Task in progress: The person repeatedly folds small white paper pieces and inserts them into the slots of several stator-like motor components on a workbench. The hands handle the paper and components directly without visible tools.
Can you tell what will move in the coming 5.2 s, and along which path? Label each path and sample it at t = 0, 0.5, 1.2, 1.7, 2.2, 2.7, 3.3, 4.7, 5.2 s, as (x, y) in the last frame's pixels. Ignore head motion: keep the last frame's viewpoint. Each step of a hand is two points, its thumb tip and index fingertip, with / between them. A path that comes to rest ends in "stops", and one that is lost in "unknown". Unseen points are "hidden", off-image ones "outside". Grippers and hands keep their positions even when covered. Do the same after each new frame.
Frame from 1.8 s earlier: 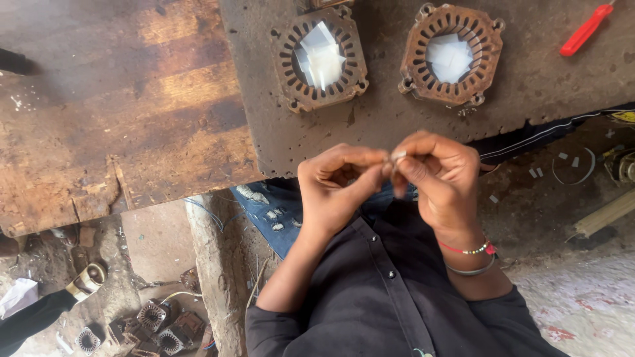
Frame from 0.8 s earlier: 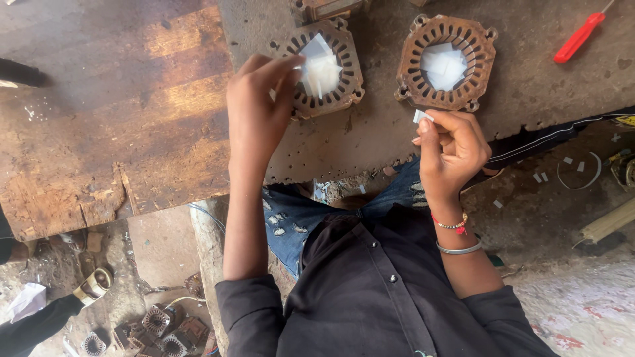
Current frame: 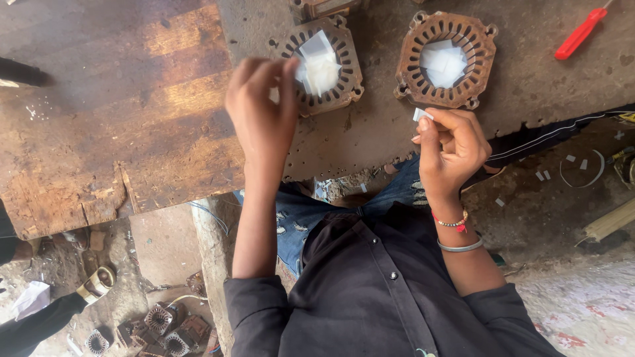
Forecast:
small white folding template strip: (423, 115) (425, 114) (433, 117) (399, 144) (407, 149) (405, 149) (398, 162) (409, 119) (410, 119)
small white paper piece: hidden hidden (445, 55) (395, 146) (401, 151) (399, 152) (392, 162) (294, 72) (294, 67)
left hand: (291, 61)/(292, 66) (424, 52)/(432, 43) (417, 75)/(439, 60) (383, 153)/(382, 130) (383, 158)/(385, 143) (384, 161)/(383, 147) (378, 173)/(380, 157) (281, 90)/(298, 84) (280, 76)/(283, 69)
right hand: (425, 117)/(429, 110) (429, 117)/(433, 111) (434, 119)/(439, 115) (402, 145)/(403, 132) (407, 148)/(409, 134) (405, 151)/(405, 139) (398, 162)/(399, 159) (412, 120)/(414, 113) (412, 120)/(416, 114)

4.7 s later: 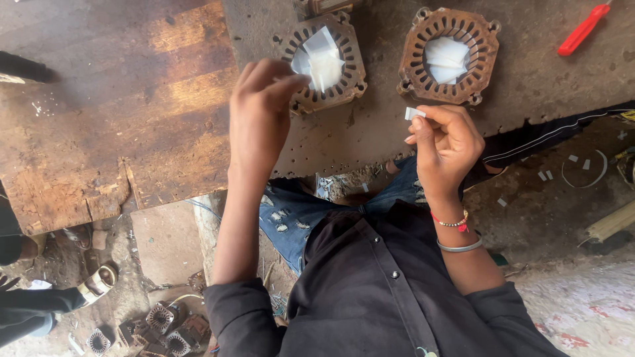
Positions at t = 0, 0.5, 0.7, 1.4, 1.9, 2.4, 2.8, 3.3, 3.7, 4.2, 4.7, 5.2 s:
small white folding template strip: (415, 114) (415, 115) (416, 115) (423, 113) (419, 115) (424, 118) (436, 123) (419, 141) (411, 146) (417, 148) (406, 147) (415, 112)
small white paper piece: (301, 65) (301, 61) (291, 49) hidden hidden hidden hidden hidden hidden hidden hidden hidden
small white paper piece: hidden hidden hidden hidden hidden hidden (430, 126) (415, 144) (405, 147) (411, 150) (402, 151) hidden
left hand: (288, 84)/(304, 78) (287, 70)/(289, 63) (280, 62)/(281, 56) (324, 54)/(333, 45) (436, 53)/(453, 40) (425, 73)/(457, 43) (415, 133)/(424, 110) (401, 148)/(405, 130) (394, 151)/(400, 131) (393, 154)/(394, 140) (391, 153)/(392, 141) (322, 78)/(324, 74)
right hand: (417, 115)/(420, 108) (418, 116)/(421, 109) (417, 116)/(421, 110) (424, 117)/(429, 110) (424, 118)/(427, 113) (427, 120)/(431, 116) (431, 131)/(442, 114) (423, 140)/(424, 130) (419, 143)/(422, 136) (419, 152)/(415, 141) (413, 143)/(409, 142) (420, 109)/(421, 103)

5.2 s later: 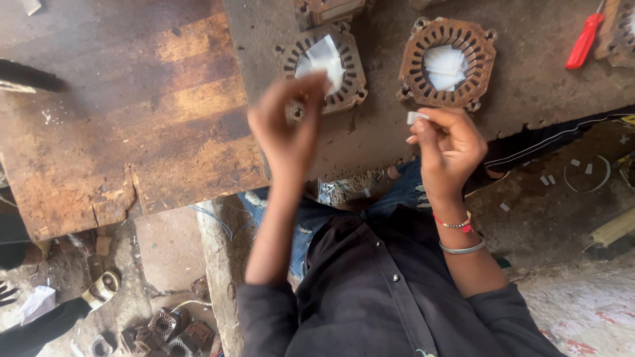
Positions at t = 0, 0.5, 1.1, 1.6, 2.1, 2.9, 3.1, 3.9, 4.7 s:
small white folding template strip: (417, 117) (430, 123) (422, 128) (420, 130) (419, 140) (416, 148) (413, 152) (413, 159) (410, 167)
small white paper piece: hidden hidden hidden hidden (414, 142) (404, 150) (408, 155) (408, 161) (399, 168)
left hand: (324, 85)/(326, 81) (387, 65)/(399, 49) (433, 63)/(453, 37) (435, 69)/(461, 53) (409, 135)/(417, 119) (395, 160)/(397, 140) (395, 159)/(394, 142) (392, 167)/(396, 148) (385, 173)/(382, 160)
right hand: (421, 114)/(423, 108) (432, 126)/(437, 118) (426, 128)/(430, 122) (427, 131)/(431, 125) (425, 140)/(431, 133) (417, 154)/(419, 139) (417, 154)/(419, 144) (417, 158)/(414, 150) (419, 163)/(404, 162)

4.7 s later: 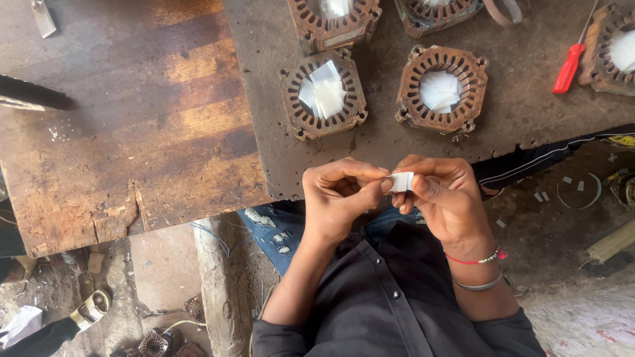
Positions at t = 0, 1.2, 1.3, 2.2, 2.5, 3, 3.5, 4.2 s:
small white folding template strip: (409, 181) (424, 138) (423, 140) (444, 144) (634, 81) (606, 37) (562, 95) (548, 103)
small white paper piece: (399, 182) (200, 80) (200, 80) hidden hidden hidden hidden hidden
dark gray-brown stator core: (617, 51) (617, 51) (617, 51) (617, 51) (617, 51) (568, 52) (555, 51) (555, 51)
red-handled screwdriver: (570, 67) (570, 67) (570, 67) (570, 67) (570, 67) (506, 56) (496, 56) (496, 56)
left hand: (385, 187)/(382, 174) (371, 111)/(386, 86) (326, 105)/(345, 74) (311, 90)/(329, 69) (313, 91)/(322, 76) (331, 91)/(327, 56) (393, 113)/(411, 92) (432, 104)/(442, 75)
right hand: (417, 178)/(403, 177) (424, 142)/(429, 136) (424, 144)/(429, 137) (453, 145)/(458, 144) (633, 87)/outside (598, 41)/(614, 31) (580, 96)/(581, 99) (544, 110)/(548, 113)

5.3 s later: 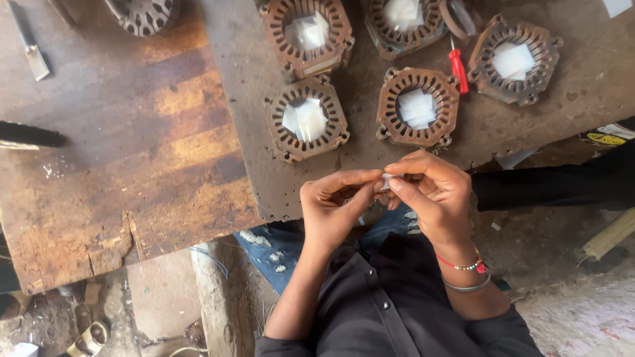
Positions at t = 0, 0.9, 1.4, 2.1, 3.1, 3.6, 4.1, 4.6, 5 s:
small white folding template strip: (392, 178) (394, 194) (389, 197) (380, 180) (399, 153) hidden hidden hidden (401, 158)
small white paper piece: (387, 182) (389, 195) (383, 198) (375, 182) hidden hidden hidden hidden hidden
left hand: (372, 186)/(374, 173) (376, 203)/(379, 187) (373, 207)/(372, 194) (364, 198)/(363, 187) (289, 136)/(294, 111) (416, 122)/(420, 107) (428, 118)/(426, 107) (411, 120)/(425, 108) (418, 113)/(430, 100)
right hand: (394, 179)/(390, 170) (399, 189)/(402, 187) (393, 197)/(392, 195) (381, 188)/(376, 182) (409, 152)/(408, 148) (407, 154)/(408, 152) (406, 154)/(405, 152) (409, 158)/(407, 156) (412, 162)/(410, 161)

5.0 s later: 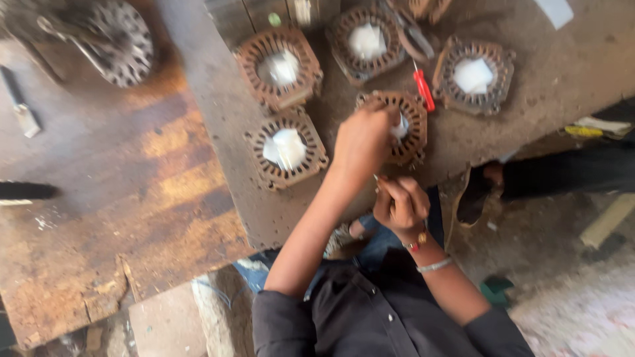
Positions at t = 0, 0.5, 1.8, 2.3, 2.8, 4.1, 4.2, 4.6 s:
small white folding template strip: (377, 178) (380, 179) (363, 196) (362, 202) (367, 198) (373, 214) (370, 214) (355, 196)
small white paper piece: hidden (399, 130) (360, 198) (360, 206) (361, 202) (364, 216) (365, 216) (348, 198)
left hand: (387, 134)/(395, 122) (393, 125)/(394, 118) (355, 206)/(351, 192) (350, 212)/(348, 198) (351, 210)/(347, 192) (352, 222)/(346, 211) (352, 221)/(347, 212) (338, 207)/(333, 192)
right hand: (388, 180)/(385, 179) (388, 180)/(387, 179) (367, 195)/(366, 190) (365, 199)/(362, 193) (369, 200)/(365, 190) (380, 210)/(367, 212) (376, 213)/(367, 212) (361, 197)/(357, 189)

